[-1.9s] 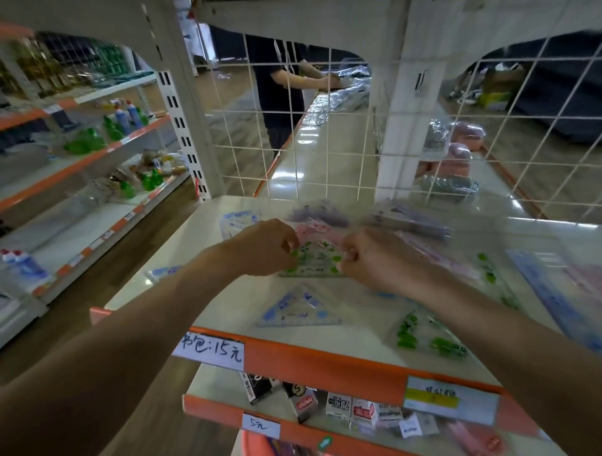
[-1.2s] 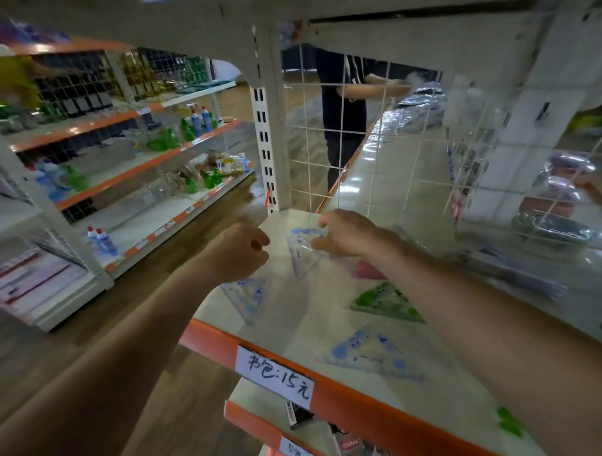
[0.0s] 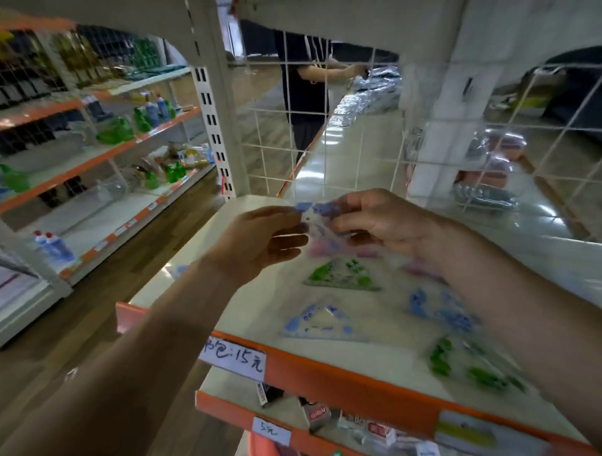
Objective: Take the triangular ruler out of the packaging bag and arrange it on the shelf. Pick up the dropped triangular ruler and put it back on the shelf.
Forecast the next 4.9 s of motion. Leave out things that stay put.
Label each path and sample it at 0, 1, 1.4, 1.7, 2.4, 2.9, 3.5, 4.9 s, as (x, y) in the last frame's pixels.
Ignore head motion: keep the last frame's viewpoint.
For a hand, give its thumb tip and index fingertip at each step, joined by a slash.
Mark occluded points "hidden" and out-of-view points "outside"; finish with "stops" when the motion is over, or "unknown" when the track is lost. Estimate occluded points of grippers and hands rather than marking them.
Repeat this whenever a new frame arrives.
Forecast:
blue patterned triangular ruler: (175, 271) (175, 271) (175, 271) (175, 271) (175, 271) (163, 276) (208, 238) hidden
clear plastic packaging bag: (325, 235) (300, 242) (373, 207) (372, 210) hidden hidden hidden hidden
left hand: (299, 216)/(305, 213) (260, 228)/(268, 227) (282, 220)/(292, 221) (270, 221)/(280, 221) (202, 247)/(208, 240) (163, 254)/(162, 269) (198, 227)/(204, 226) (314, 336)/(306, 303)
right hand: (327, 229)/(319, 218) (327, 253)/(315, 255) (395, 203)/(386, 201) (385, 200)/(377, 209) (242, 250)/(239, 239) (205, 283)/(186, 285) (248, 233)/(244, 230) (322, 337)/(334, 321)

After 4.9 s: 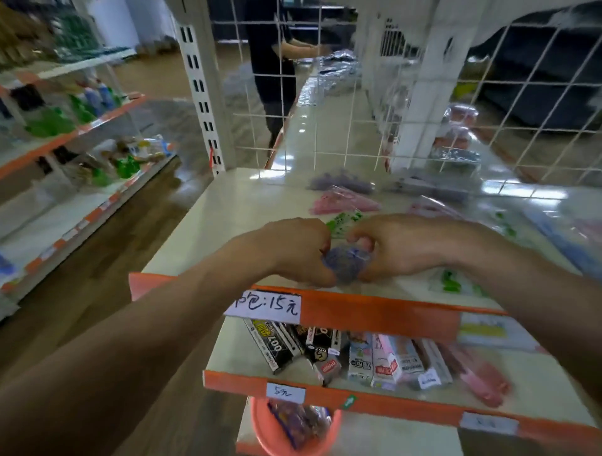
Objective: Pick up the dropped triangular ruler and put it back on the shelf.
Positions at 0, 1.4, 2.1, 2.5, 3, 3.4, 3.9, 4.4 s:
pink patterned triangular ruler: hidden hidden hidden (208, 355) (208, 355) (210, 353) (217, 356) (143, 348)
left hand: (340, 277)/(323, 253) outside/(217, 455) (38, 422)/(59, 394) (89, 354)/(101, 339) (165, 353)/(172, 343) (190, 362)/(197, 352) (190, 361)/(196, 351) (136, 356)/(140, 345)
right hand: (349, 276)/(360, 259) outside (57, 419)/(75, 407) (112, 347)/(118, 345) (179, 344)/(181, 351) (204, 360)/(212, 359) (211, 365)/(227, 353) (140, 341)/(145, 343)

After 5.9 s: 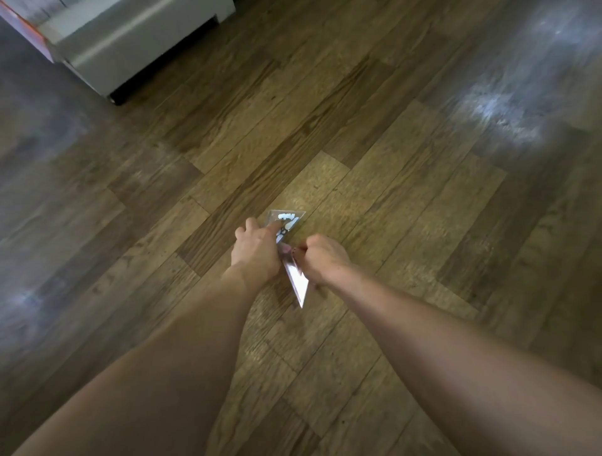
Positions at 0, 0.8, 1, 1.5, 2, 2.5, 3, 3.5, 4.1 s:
pink patterned triangular ruler: (295, 273) outside outside hidden hidden hidden hidden hidden hidden
light blue patterned triangular ruler: (286, 224) outside outside hidden hidden hidden hidden hidden hidden
left hand: (280, 247)/(281, 220) (578, 269)/(574, 236) outside unknown
right hand: (292, 256)/(298, 259) outside outside unknown

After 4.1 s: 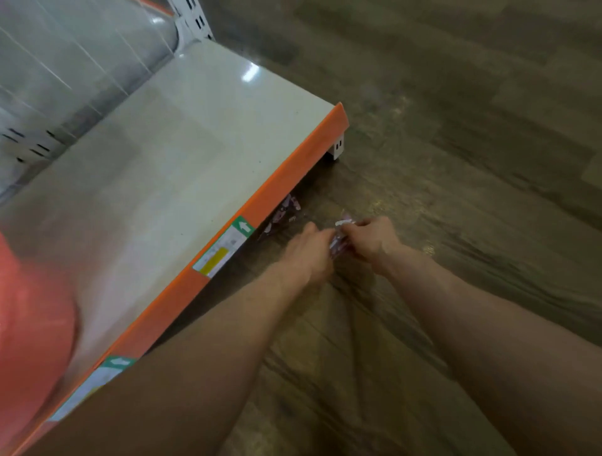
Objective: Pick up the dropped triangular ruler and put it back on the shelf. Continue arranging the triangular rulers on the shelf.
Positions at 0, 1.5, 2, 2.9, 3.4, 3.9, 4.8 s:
pink patterned triangular ruler: (342, 241) (312, 228) (346, 207) hidden hidden hidden hidden
light blue patterned triangular ruler: (340, 230) (310, 222) (346, 201) hidden hidden hidden hidden
pink patterned long triangular ruler: (282, 212) (300, 209) (336, 208) hidden hidden hidden hidden
left hand: (336, 253)/(337, 239) (302, 229)/(304, 210) (343, 220)/(332, 206) unknown
right hand: (337, 225)/(341, 237) (318, 205)/(320, 216) (352, 189)/(350, 205) unknown

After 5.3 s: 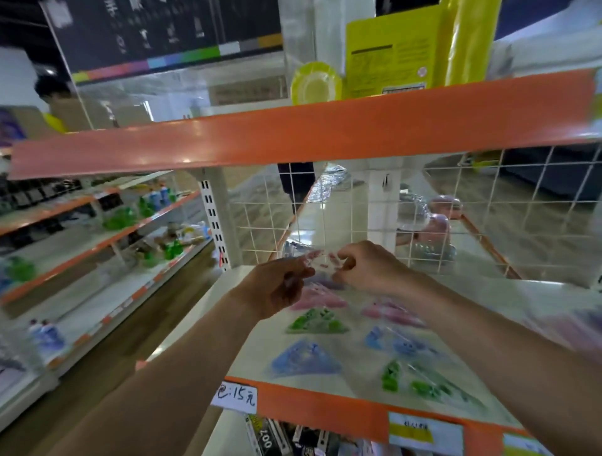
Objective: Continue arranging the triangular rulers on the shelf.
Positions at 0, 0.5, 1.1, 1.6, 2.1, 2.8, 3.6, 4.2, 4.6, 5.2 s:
blue patterned triangular ruler stack: (305, 360) (305, 360) (305, 360) (305, 360) (305, 360) (305, 360) (305, 360) (305, 360) (305, 360) (290, 373)
pink patterned triangular ruler: (325, 263) (314, 294) hidden hidden hidden hidden hidden hidden hidden hidden
light blue patterned triangular ruler: (295, 254) (267, 259) (341, 253) (404, 285) (395, 294) (392, 337) hidden hidden hidden hidden
pink patterned long triangular ruler: (290, 280) (260, 285) (332, 284) (374, 283) (363, 285) (368, 267) (392, 290) (391, 305) hidden hidden
left hand: (308, 265)/(309, 265) (269, 268)/(275, 271) (344, 268)/(347, 270) (389, 278)/(392, 279) (362, 280)/(369, 278) (362, 278)/(361, 270) (373, 288)/(373, 280) (383, 306)/(383, 296) (342, 291)/(347, 282) (298, 355)/(304, 331)
right hand: (330, 275)/(336, 267) (328, 289)/(332, 288) (361, 256)/(356, 261) (408, 269)/(405, 270) (413, 313)/(432, 316) (369, 292)/(370, 302) (411, 291)/(410, 295) (401, 302)/(406, 313) (366, 299)/(365, 297) (296, 372)/(317, 370)

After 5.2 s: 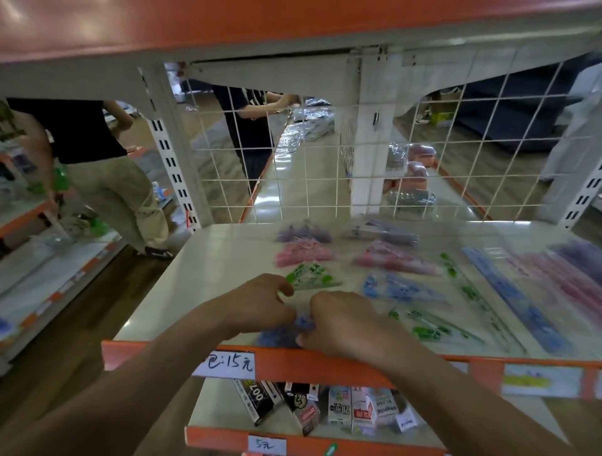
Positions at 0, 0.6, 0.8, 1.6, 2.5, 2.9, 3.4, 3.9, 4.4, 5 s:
blue patterned triangular ruler stack: (287, 333) (307, 294) (305, 285) (302, 295) (302, 310) (305, 317) (307, 322) stops
left hand: (294, 314)/(296, 288) (293, 290)/(300, 289) (291, 273)/(292, 278) (288, 306)/(290, 280) (290, 316)/(287, 308) (293, 328)/(295, 310) (284, 327)/(290, 287) (289, 326)/(299, 302) (310, 283)/(302, 274) (310, 286)/(310, 267)
right hand: (295, 331)/(319, 328) (318, 293)/(313, 296) (314, 280)/(316, 290) (316, 298)/(314, 281) (305, 322)/(320, 306) (303, 335)/(325, 321) (328, 301)/(324, 284) (328, 329)/(336, 324) (313, 283)/(322, 266) (313, 284)/(317, 257)

